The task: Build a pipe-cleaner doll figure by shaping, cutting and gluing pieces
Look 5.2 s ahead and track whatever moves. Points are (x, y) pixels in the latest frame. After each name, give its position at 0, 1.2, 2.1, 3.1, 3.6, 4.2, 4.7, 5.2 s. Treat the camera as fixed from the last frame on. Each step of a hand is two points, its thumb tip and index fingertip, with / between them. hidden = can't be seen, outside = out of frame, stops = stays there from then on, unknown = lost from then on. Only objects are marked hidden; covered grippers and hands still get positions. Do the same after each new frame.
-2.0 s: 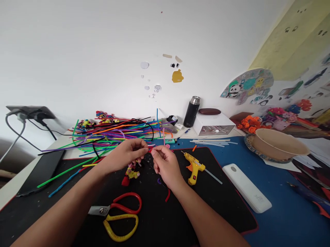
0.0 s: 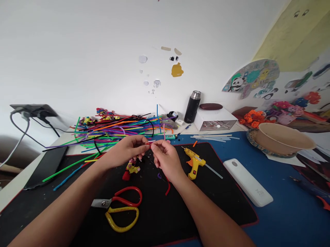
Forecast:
left hand: (152, 148)/(147, 150) (152, 145)/(145, 149) (150, 144)/(145, 149) (152, 159)/(148, 164) (152, 167)/(148, 172) (151, 170)/(151, 171) (149, 167)/(150, 170) (136, 144)/(135, 145)
right hand: (151, 143)/(152, 147) (151, 143)/(152, 148) (151, 144)/(152, 148) (158, 138)/(158, 143) (156, 139)/(156, 144) (155, 140)/(155, 145) (154, 140)/(154, 145) (158, 138)/(158, 143)

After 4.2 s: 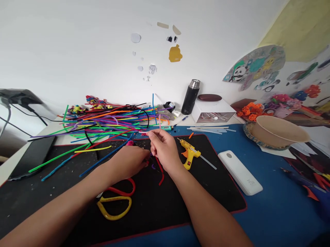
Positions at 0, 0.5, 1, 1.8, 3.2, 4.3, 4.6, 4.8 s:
short thin red-pink pipe-cleaner piece: (144, 132) (143, 133) (146, 132) (151, 131) (143, 133) stops
longer bent red pipe cleaner: (161, 170) (161, 170) (161, 170) (161, 170) (161, 170) (159, 165) (154, 150) (149, 138)
left hand: (145, 161)/(145, 162) (142, 158)/(144, 161) (129, 135)/(129, 136) (127, 130)/(127, 131) (149, 145)/(149, 151) (149, 142)/(148, 146) (144, 135)/(142, 138) (136, 128)/(135, 131)
right hand: (148, 130)/(149, 136) (147, 131)/(148, 136) (152, 128)/(152, 134) (154, 127)/(156, 132) (148, 130)/(148, 134) (147, 131)/(148, 135) (148, 131)/(149, 135) (150, 130)/(150, 134)

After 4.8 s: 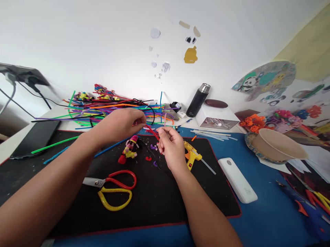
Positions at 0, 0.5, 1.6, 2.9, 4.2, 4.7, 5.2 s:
longer bent red pipe cleaner: (156, 136) (152, 134) (165, 131) (169, 128) (156, 129) (156, 132) (159, 142)
left hand: (144, 124)/(142, 127) (150, 126)/(147, 131) (154, 138)/(148, 143) (151, 131)/(150, 131) (151, 119)/(142, 128) (156, 130)/(147, 136) (152, 123)/(147, 127)
right hand: (159, 128)/(157, 132) (147, 135)/(150, 141) (170, 123)/(162, 131) (176, 122)/(165, 127) (162, 127)/(158, 132) (153, 134)/(150, 130) (155, 131)/(152, 137)

